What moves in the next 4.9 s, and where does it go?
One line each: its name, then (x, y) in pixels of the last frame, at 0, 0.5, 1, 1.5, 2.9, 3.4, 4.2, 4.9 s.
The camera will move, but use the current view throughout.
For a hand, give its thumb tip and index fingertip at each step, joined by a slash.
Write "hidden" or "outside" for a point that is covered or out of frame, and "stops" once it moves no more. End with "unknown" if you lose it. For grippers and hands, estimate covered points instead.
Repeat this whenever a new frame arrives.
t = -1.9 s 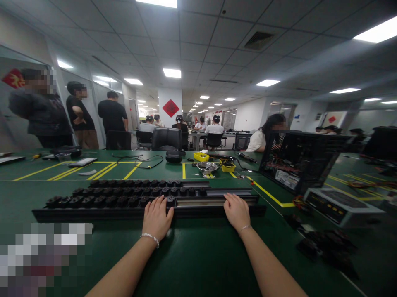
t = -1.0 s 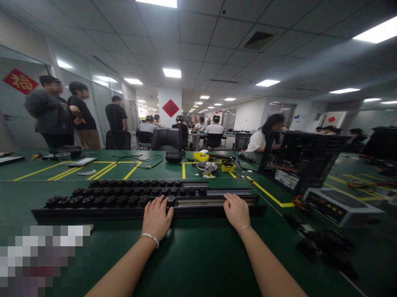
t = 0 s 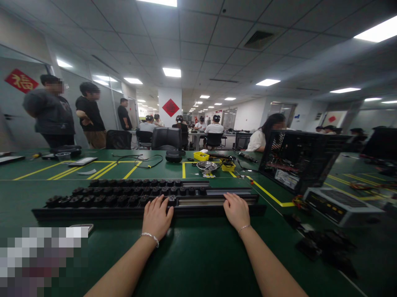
black round roller carriage: (172, 200) (173, 200) (174, 200) (174, 201) (177, 200) (178, 200) stops
left hand: (171, 207)/(168, 198) (171, 208)/(169, 199) (172, 208)/(171, 200) (173, 208)/(172, 200) (174, 209)/(173, 200) (176, 210)/(174, 200) (176, 211)/(175, 203) (176, 212)/(177, 204)

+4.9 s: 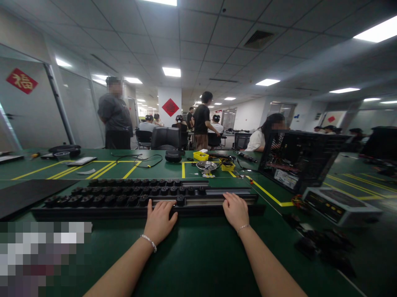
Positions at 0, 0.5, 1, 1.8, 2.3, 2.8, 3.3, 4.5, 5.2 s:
black round roller carriage: (181, 200) (182, 200) (183, 200) (185, 200) (185, 200) (187, 200) (187, 200) (191, 200) (192, 199)
right hand: (227, 200)/(223, 195) (226, 200)/(223, 195) (227, 200)/(223, 195) (197, 215)/(190, 205) (195, 218)/(189, 205) (197, 216)/(189, 205) (198, 215)/(191, 205) (202, 214)/(194, 205) (203, 213)/(195, 205)

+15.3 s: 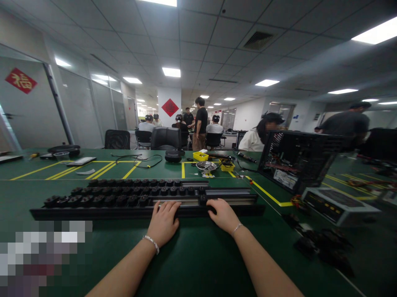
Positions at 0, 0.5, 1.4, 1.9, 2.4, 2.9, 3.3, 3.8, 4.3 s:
black round roller carriage: (203, 199) (203, 199) (206, 200) (207, 199) (208, 200) (209, 199) stops
right hand: (210, 211)/(205, 206) (211, 212)/(206, 207) (211, 211)/(208, 206) (212, 210)/(209, 207) (214, 213)/(210, 206) (217, 212)/(212, 206) stops

